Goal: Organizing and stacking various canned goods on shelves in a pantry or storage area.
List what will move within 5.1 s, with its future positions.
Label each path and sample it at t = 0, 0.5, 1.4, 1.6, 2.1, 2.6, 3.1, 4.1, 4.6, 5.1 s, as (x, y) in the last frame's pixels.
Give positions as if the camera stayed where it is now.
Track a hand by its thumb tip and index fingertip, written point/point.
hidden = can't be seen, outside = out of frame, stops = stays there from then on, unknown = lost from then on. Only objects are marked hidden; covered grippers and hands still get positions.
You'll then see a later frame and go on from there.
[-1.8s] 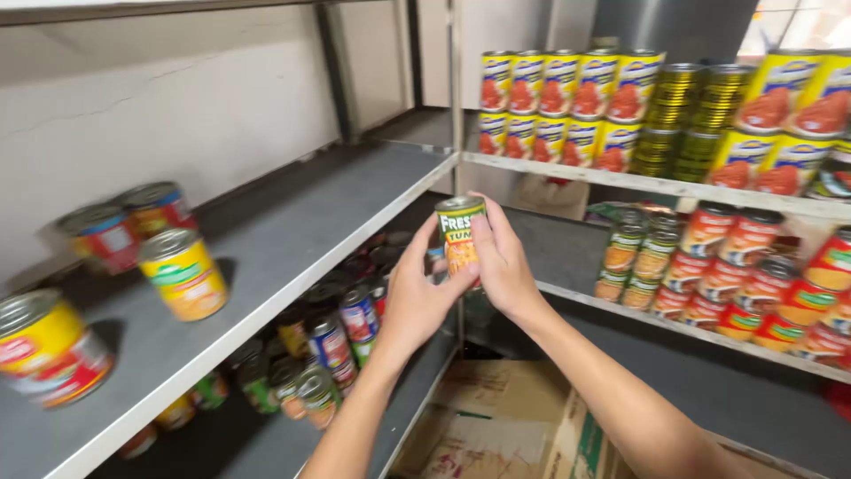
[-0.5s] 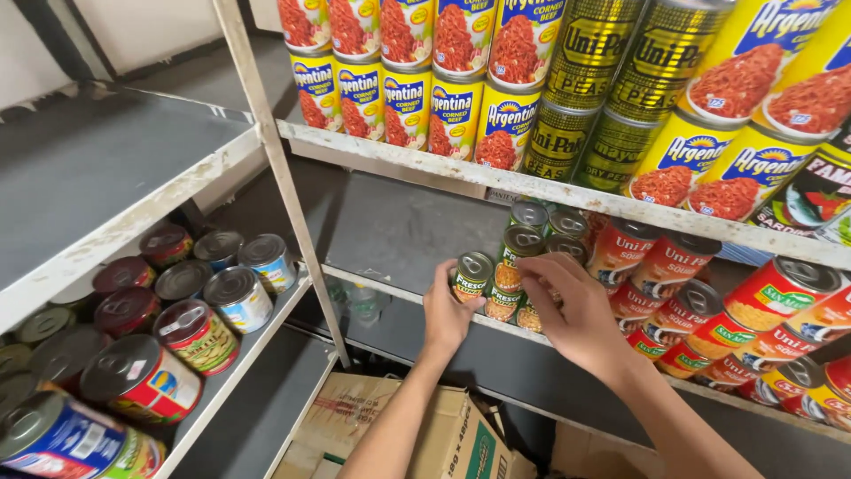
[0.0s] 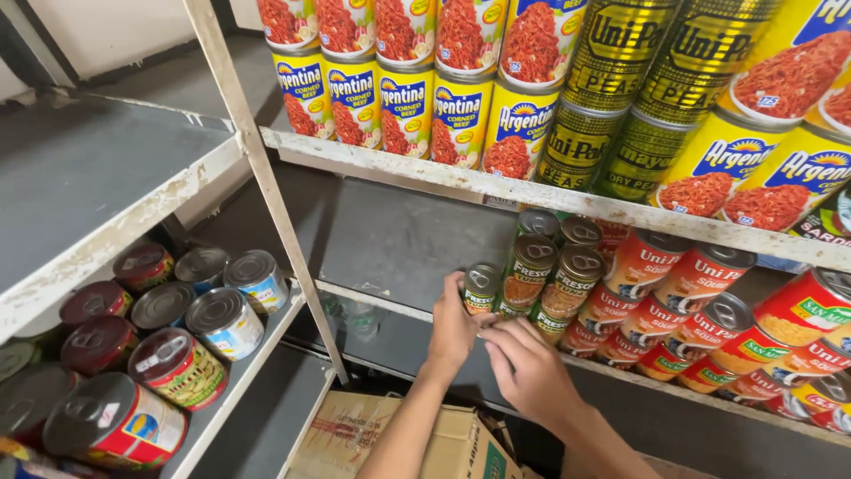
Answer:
green Fresca tuna can: (480, 290) (485, 300) (479, 279) (476, 275) (477, 267) (475, 266) (480, 268) (484, 267) (501, 284) (501, 284)
left hand: (496, 312)/(466, 273) (471, 331)/(460, 295) (452, 317)/(451, 287) (452, 308)/(448, 279) (463, 288)/(452, 268) (458, 288)/(449, 271) (462, 290)/(453, 275) (465, 290)/(464, 277) (445, 306)/(446, 288) (344, 415)/(338, 397)
right hand: (490, 348)/(484, 332) (477, 357)/(481, 330) (453, 337)/(464, 310) (449, 335)/(459, 308) (459, 340)/(462, 309) (449, 344)/(458, 305) (437, 329)/(466, 297) (438, 333)/(469, 299) (446, 334)/(477, 299) (455, 367)/(470, 314)

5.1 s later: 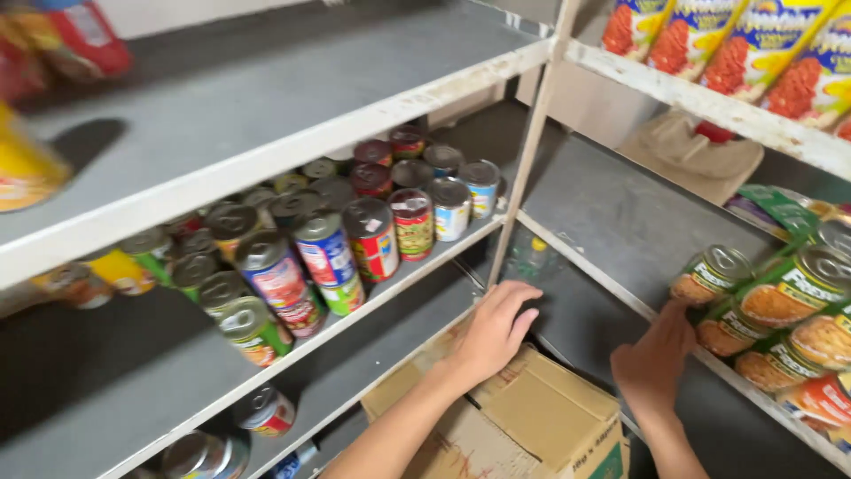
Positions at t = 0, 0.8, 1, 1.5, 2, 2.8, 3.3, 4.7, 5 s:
green Fresca tuna can: (255, 333) (255, 333) (255, 333) (255, 333) (252, 345) (246, 352) (277, 378) (656, 383) (647, 344)
left hand: (535, 315)/(537, 296) (280, 419)/(276, 395) (184, 447)/(170, 431) (110, 442)/(103, 419) (180, 399)/(164, 355) (186, 418)/(150, 353) (231, 443)/(192, 375) (669, 434)/(651, 351) (643, 372)/(641, 307)
right hand: (631, 344)/(679, 298) (518, 358)/(521, 305) (451, 372)/(442, 322) (286, 393)/(281, 346) (246, 387)/(263, 339) (212, 404)/(237, 347) (212, 437)/(249, 381) (655, 435)/(714, 404) (643, 380)/(699, 353)

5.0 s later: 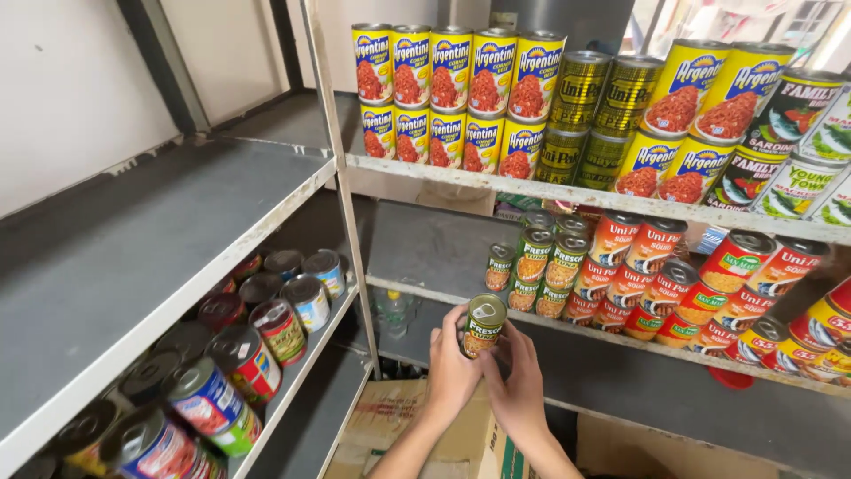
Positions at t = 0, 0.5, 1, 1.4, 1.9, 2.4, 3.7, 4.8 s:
green Fresca tuna can: (483, 327) (483, 288) (488, 258) (487, 238) (492, 235) (493, 231) stops
left hand: (485, 348)/(464, 306) (486, 304)/(467, 268) (491, 275)/(475, 241) (495, 253)/(477, 222) (500, 251)/(481, 220) (502, 248)/(484, 217) (500, 251)/(484, 225) (502, 258)/(487, 227)
right hand: (485, 353)/(505, 319) (484, 316)/(505, 297) (484, 295)/(500, 275) (477, 281)/(494, 258) (471, 279)/(491, 254) (470, 275)/(491, 249) (469, 285)/(487, 263) (464, 297)/(478, 276)

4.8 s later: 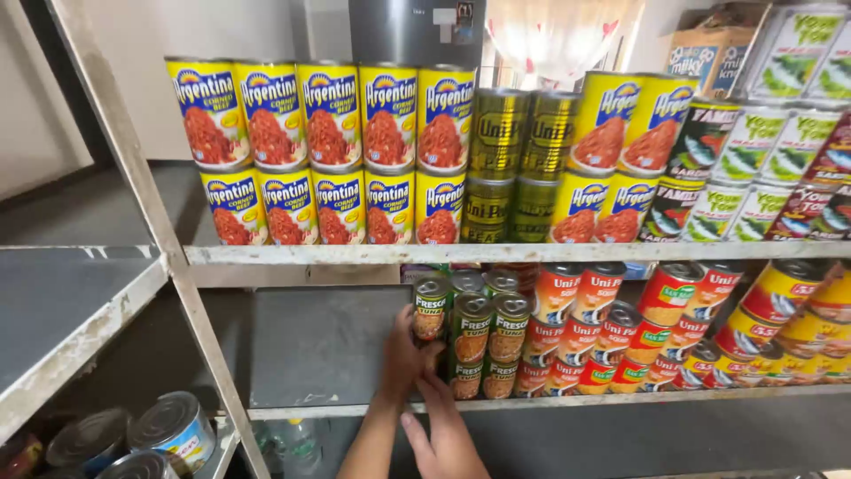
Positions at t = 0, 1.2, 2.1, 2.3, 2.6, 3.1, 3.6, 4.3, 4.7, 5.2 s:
green Fresca tuna can: (429, 309) (451, 305) stops
left hand: (441, 343)/(414, 305) outside unknown
right hand: (406, 418)/(419, 380) outside unknown

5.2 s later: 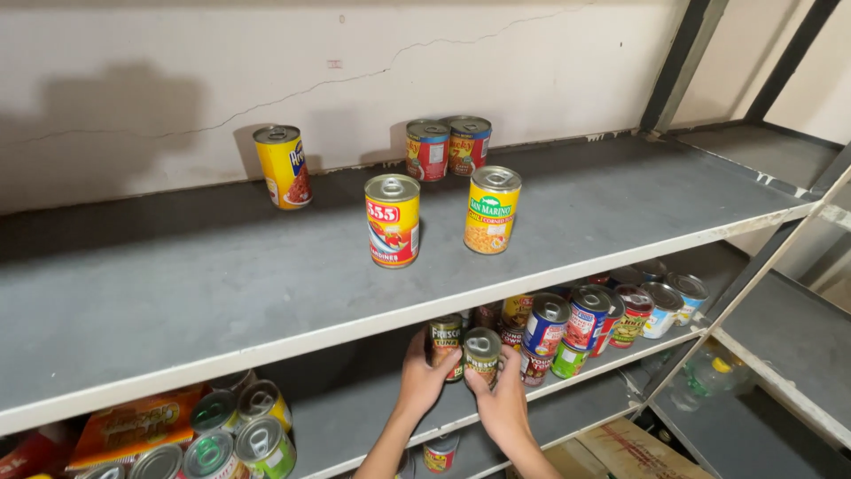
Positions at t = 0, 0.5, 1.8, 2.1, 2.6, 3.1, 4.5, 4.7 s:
green Fresca tuna can: (481, 357) (532, 411) outside outside outside outside outside outside
green Fresca tuna can: (445, 346) (487, 395) (837, 433) outside outside outside stops
left hand: (457, 352)/(433, 324) (493, 386)/(480, 363) (848, 424)/(832, 402) outside outside outside outside outside
right hand: (467, 371)/(497, 346) (530, 405)/(537, 376) outside outside outside outside outside outside

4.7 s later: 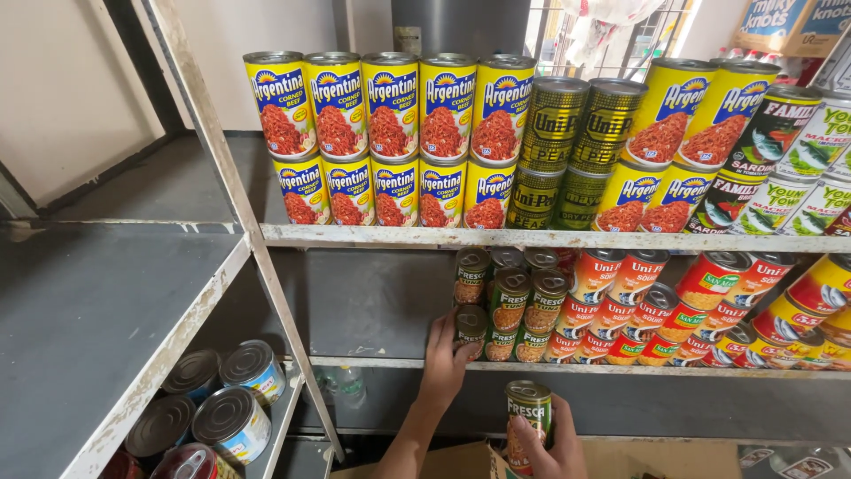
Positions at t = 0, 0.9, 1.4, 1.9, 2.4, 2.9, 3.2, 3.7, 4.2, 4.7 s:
green Fresca tuna can: (528, 426) (514, 410) (493, 377) (479, 330) (465, 301) (472, 305) (475, 304) stops
green Fresca tuna can: (469, 331) (470, 335) (478, 344) (478, 344) (478, 344) (478, 344) (478, 344) (478, 344) (485, 346) (485, 347)
left hand: (476, 341)/(459, 307) (481, 348)/(463, 312) (447, 340)/(437, 312) (499, 359)/(466, 300) (480, 323)/(447, 285) (489, 323)/(455, 289) (493, 324)/(459, 289) (499, 323)/(456, 291) (492, 332)/(460, 297) (494, 331)/(468, 304)
right hand: (520, 417)/(535, 393) (505, 404)/(523, 379) (482, 390)/(502, 348) (475, 335)/(504, 296) (522, 293)/(519, 274) (532, 312)/(524, 283) (538, 315)/(524, 280) (540, 316)/(528, 281) stops

